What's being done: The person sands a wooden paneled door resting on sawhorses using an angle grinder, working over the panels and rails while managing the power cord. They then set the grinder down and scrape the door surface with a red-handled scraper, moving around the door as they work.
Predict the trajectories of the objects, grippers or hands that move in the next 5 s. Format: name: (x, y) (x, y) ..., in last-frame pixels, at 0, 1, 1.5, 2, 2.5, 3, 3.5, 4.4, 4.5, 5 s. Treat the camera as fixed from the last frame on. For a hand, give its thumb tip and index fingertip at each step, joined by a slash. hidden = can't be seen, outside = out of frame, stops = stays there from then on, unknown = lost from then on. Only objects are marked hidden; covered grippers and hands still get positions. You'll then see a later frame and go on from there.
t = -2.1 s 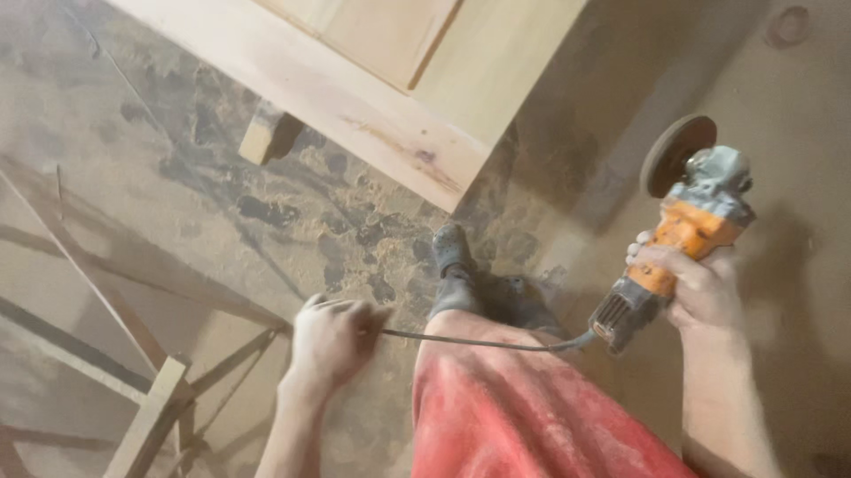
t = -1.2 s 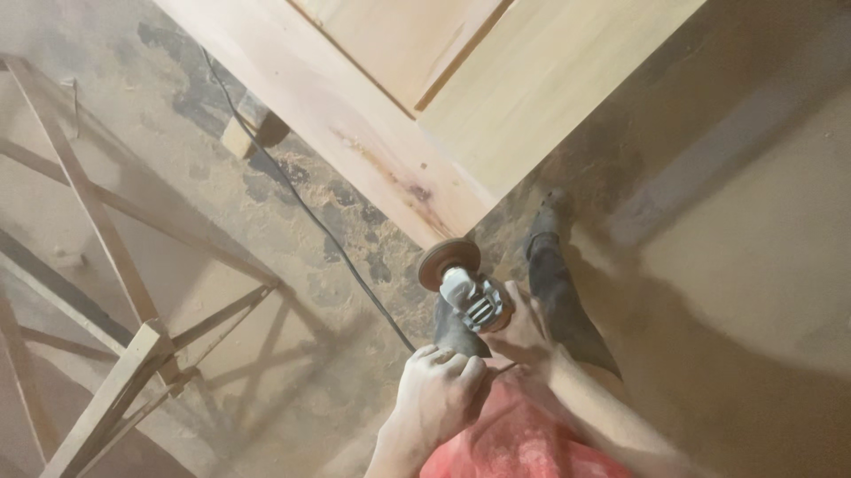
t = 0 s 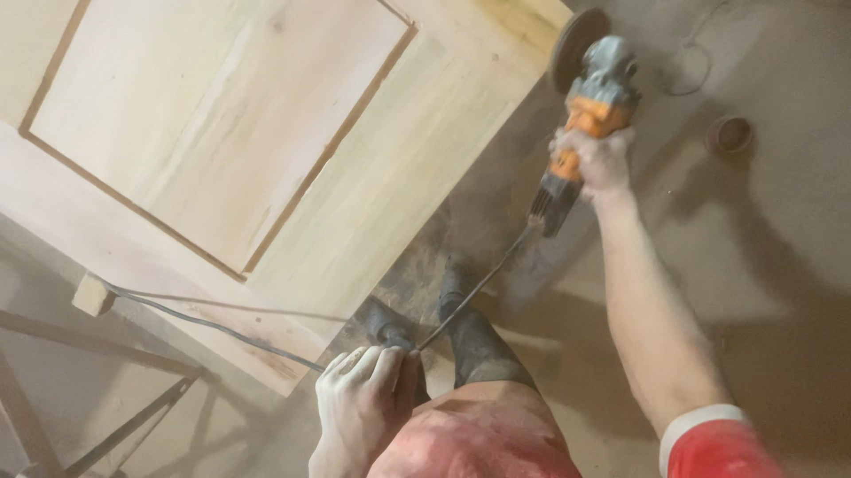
orange angle grinder: (593, 117) (575, 335) (505, 375) (231, 332) outside outside outside (124, 314) (105, 294) outside
black power cord: (286, 355) (275, 314) (279, 451) outside outside outside outside outside outside outside
left hand: (409, 353)/(398, 371) (357, 308)/(345, 286) (222, 392)/(209, 387) outside outside outside outside outside outside outside
right hand: (563, 134)/(577, 110) (555, 344)/(553, 319) (485, 377)/(494, 338) (219, 350)/(229, 314) outside outside outside (104, 306)/(165, 297) (85, 285)/(147, 275) outside

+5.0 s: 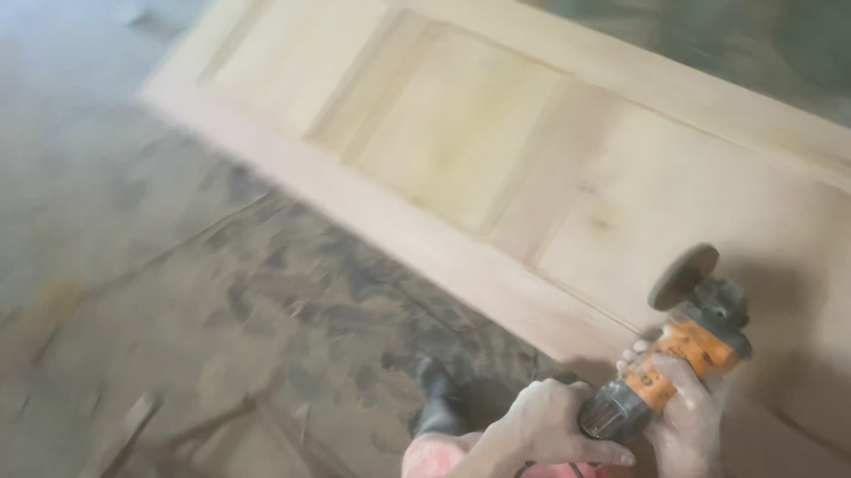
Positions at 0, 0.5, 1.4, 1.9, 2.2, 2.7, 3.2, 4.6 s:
orange angle grinder: (681, 356) (347, 231) (133, 108) (100, 38) (153, 1) outside outside outside
black power cord: (532, 466) (265, 312) (36, 201) outside outside outside outside outside
left hand: (623, 455)/(577, 411) (351, 325)/(355, 319) (60, 142)/(96, 161) (3, 52)/(29, 73) outside outside outside outside
right hand: (656, 357)/(669, 322) (348, 248)/(350, 227) (158, 119)/(174, 126) (138, 59)/(157, 62) outside outside outside outside

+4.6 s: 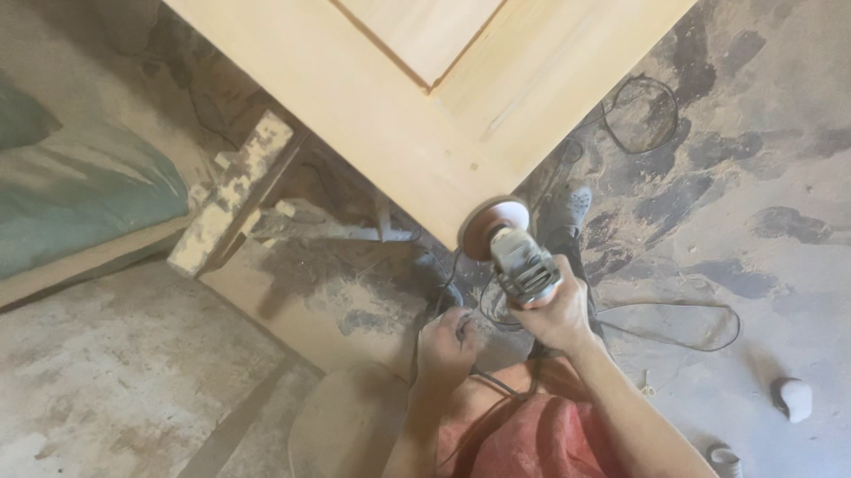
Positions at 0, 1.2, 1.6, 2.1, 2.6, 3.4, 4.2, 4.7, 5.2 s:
orange angle grinder: (521, 266) outside outside (658, 267) (372, 316) (404, 341) outside outside outside
black power cord: (492, 382) (720, 198) (653, 292) (430, 402) outside outside outside outside outside
left hand: (471, 320)/(470, 313) (651, 229)/(641, 222) (598, 235)/(588, 232) (373, 355)/(369, 344) outside outside/(409, 428) outside outside outside
right hand: (511, 299)/(537, 268) outside (834, 84)/(847, 52) (650, 266)/(667, 216) (350, 334)/(360, 262) (391, 383)/(405, 315) outside outside outside

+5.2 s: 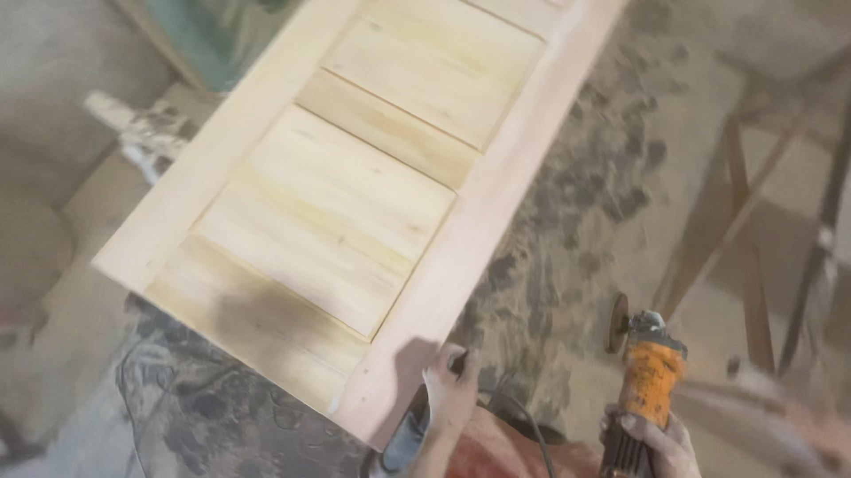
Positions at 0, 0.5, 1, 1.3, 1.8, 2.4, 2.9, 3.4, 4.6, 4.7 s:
orange angle grinder: (648, 381) (467, 186) (189, 161) (90, 192) (74, 213) (146, 135) (229, 42) outside outside outside
black power cord: (521, 412) (390, 316) (227, 229) (201, 225) (206, 227) (230, 199) (353, 116) (453, 1) outside outside
left hand: (476, 351)/(470, 362) (296, 320)/(308, 323) (148, 262)/(165, 267) (154, 236)/(133, 271) (166, 241)/(148, 265) (186, 225)/(172, 232) (374, 121)/(377, 135) (491, 1)/(497, 11) outside outside
right hand: (620, 415)/(612, 398) (487, 228)/(471, 202) (220, 175)/(207, 163) (121, 195)/(94, 189) (88, 214)/(86, 216) (164, 141)/(153, 141) (244, 49)/(233, 49) outside outside outside

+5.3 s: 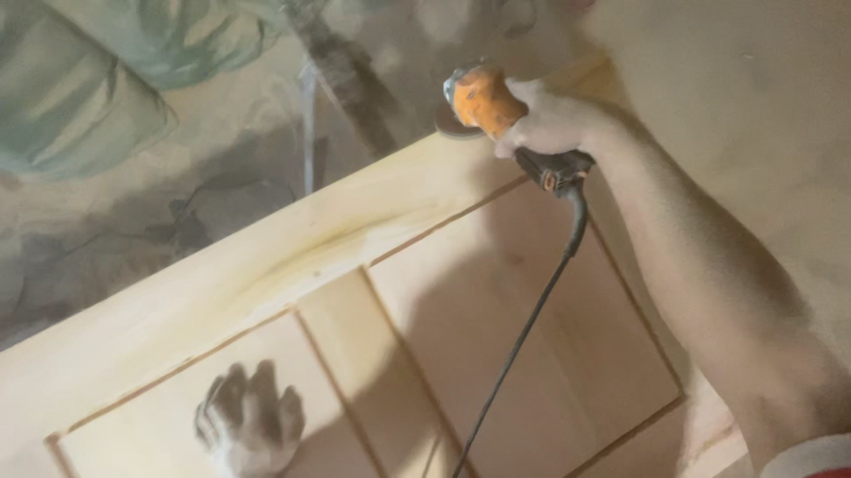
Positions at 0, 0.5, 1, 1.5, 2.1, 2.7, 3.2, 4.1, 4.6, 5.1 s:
orange angle grinder: (496, 110) (598, 62) (697, 45) (747, 134) (573, 404) outside outside outside outside outside
black power cord: (512, 358) (593, 307) (610, 310) (624, 359) outside outside outside outside outside outside
left hand: (295, 380)/(264, 354) (566, 276)/(549, 236) (559, 288)/(543, 245) (540, 324)/(534, 284) outside outside outside outside outside outside
right hand: (509, 155)/(501, 95) (596, 105)/(596, 49) (678, 76)/(701, 61) (749, 183)/(761, 140) outside/(546, 421) outside outside outside outside outside

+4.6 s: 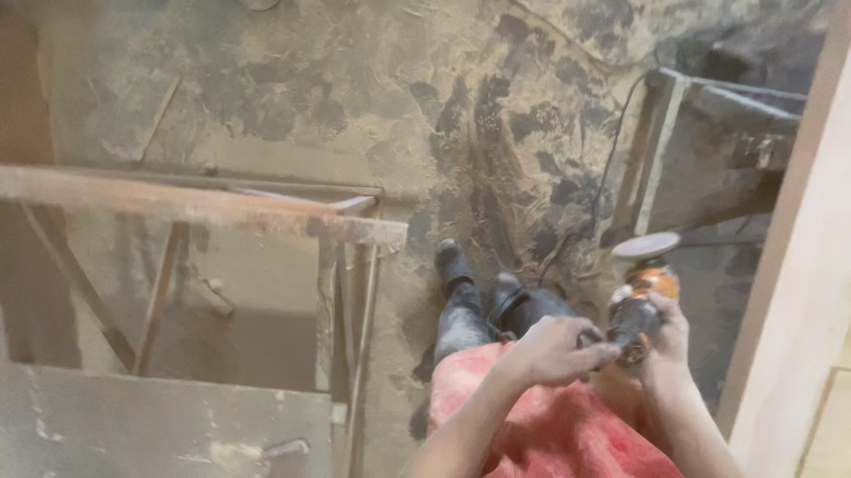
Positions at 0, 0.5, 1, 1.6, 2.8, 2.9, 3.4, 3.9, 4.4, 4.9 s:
orange angle grinder: (644, 299) (576, 154) (607, 148) (622, 139) (597, 152) (597, 152) (597, 152) hidden hidden hidden
black power cord: (552, 272) (523, 131) (509, 145) (533, 163) (525, 114) (526, 123) (507, 132) outside outside outside
left hand: (614, 359)/(594, 360) (588, 194)/(546, 191) (582, 168)/(580, 156) (559, 190)/(562, 189) (544, 128)/(536, 125) (540, 129)/(535, 131) (517, 105)/(515, 108) outside outside outside
right hand: (650, 277)/(623, 268) (574, 125)/(556, 125) (592, 144)/(590, 147) (604, 139)/(601, 143) (576, 142)/(582, 156) (592, 135)/(594, 151) (527, 100)/(532, 116) outside outside outside

